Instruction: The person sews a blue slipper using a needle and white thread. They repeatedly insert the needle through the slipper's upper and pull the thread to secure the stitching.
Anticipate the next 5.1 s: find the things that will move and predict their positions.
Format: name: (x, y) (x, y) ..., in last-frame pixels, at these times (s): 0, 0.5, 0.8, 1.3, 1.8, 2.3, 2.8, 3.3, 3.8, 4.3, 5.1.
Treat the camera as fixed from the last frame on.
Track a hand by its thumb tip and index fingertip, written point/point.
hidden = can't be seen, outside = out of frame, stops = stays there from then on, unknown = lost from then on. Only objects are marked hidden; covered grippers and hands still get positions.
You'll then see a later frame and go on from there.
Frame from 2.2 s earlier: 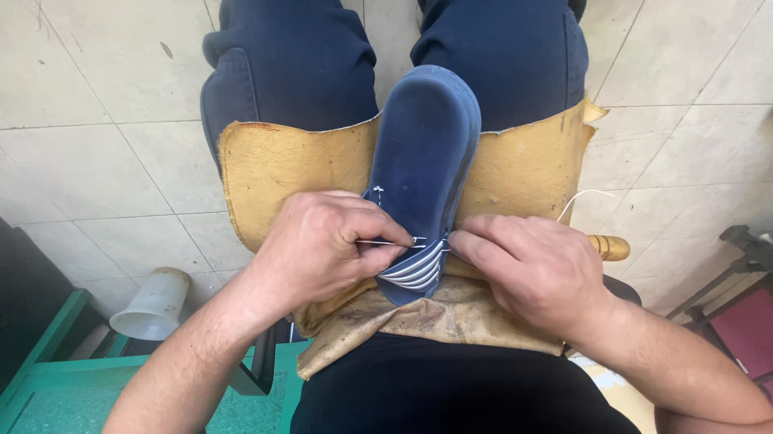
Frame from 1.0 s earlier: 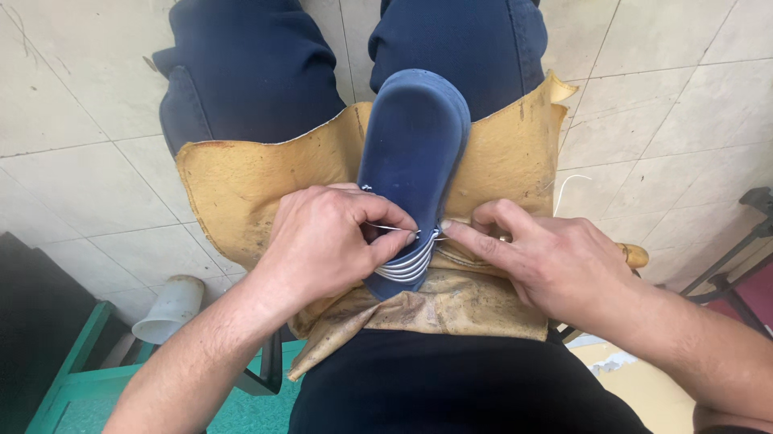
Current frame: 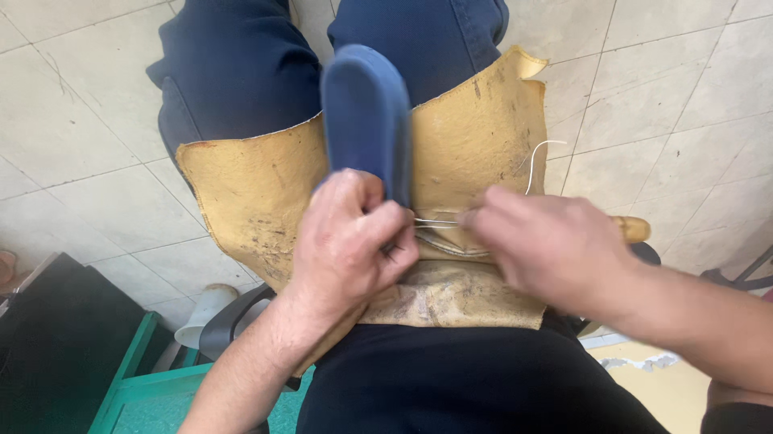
blue slipper with white-striped strap: (368, 159) (364, 164) (365, 168) (361, 166) (360, 170) (368, 173) (367, 172) (367, 180) (366, 182) (372, 171) (377, 184)
wooden-handled sewing awl needle: (622, 228) (439, 232) (462, 221) (441, 210) (462, 216) (455, 212) (461, 214) (455, 223) (482, 229) (548, 271) (509, 242)
white thread: (435, 222) (412, 229) (411, 229) (398, 220) (406, 229) (407, 229) (412, 229) (404, 225) (411, 230) (461, 266) (425, 239)
left hand: (403, 214)/(389, 227) (381, 238)/(363, 204) (385, 235)/(372, 234) (381, 234)/(368, 230) (382, 248)/(366, 233) (397, 244)/(370, 227) (393, 238)/(370, 220) (392, 241)/(364, 222) (391, 246)/(370, 208) (426, 232)/(421, 226) (414, 230)/(407, 230)
right hand: (482, 231)/(469, 214) (459, 249)/(450, 240) (418, 224)/(418, 194) (403, 218)/(414, 217) (415, 225)/(411, 221) (410, 224)/(422, 229) (423, 231)/(438, 230) (411, 234)/(418, 231) (437, 236)/(430, 219) (513, 305)/(529, 304) (461, 238)/(464, 235)

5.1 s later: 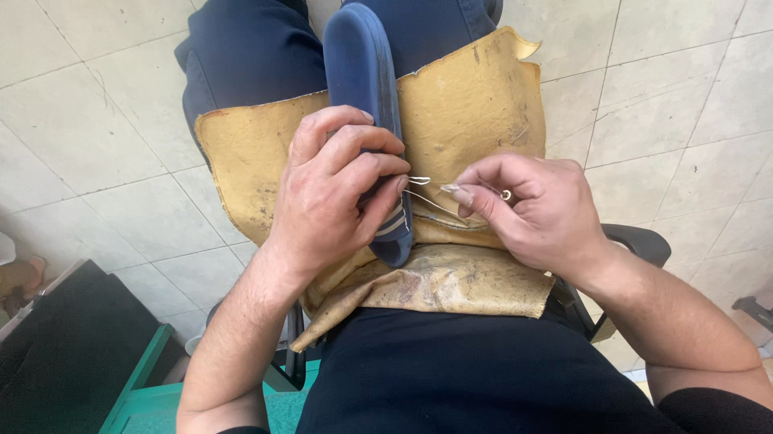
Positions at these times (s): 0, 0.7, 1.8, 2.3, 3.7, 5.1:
blue slipper with white-striped strap: (374, 121) (360, 111) (368, 125) (365, 121) (361, 113) (374, 117)
wooden-handled sewing awl needle: (505, 194) (480, 205) (511, 192) (511, 192) (511, 192) hidden
white thread: (423, 193) (420, 196) (426, 157) (420, 167) (368, 130) (429, 141)
left hand: (409, 167)/(403, 168) (405, 164)/(419, 157) (365, 154)/(360, 143) (374, 167)/(370, 169) (297, 103)/(307, 134) (310, 91)/(312, 120)
right hand: (457, 190)/(460, 190) (434, 214)/(440, 224) (492, 119)/(480, 125) (427, 190)/(430, 106) (399, 225)/(387, 120) (484, 159)/(502, 184)

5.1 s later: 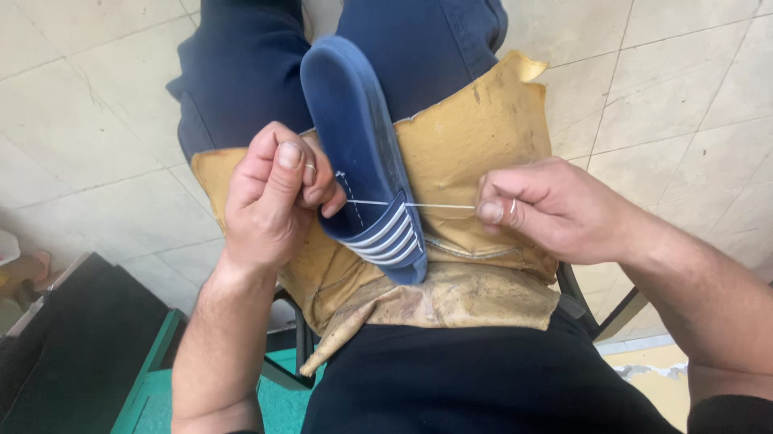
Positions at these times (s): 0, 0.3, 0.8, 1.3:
blue slipper with white-striped strap: (366, 162) (366, 162) (365, 169) (372, 177)
wooden-handled sewing awl needle: hidden hidden (590, 256) (527, 250)
white thread: (423, 205) (423, 214) (454, 273) (454, 273)
left hand: (296, 145)/(301, 171) (281, 185)/(290, 194) (396, 244)/(368, 217) (387, 263)/(369, 236)
right hand: (481, 208)/(500, 229) (508, 225)/(504, 241) (561, 270)/(546, 233) (553, 280)/(549, 246)

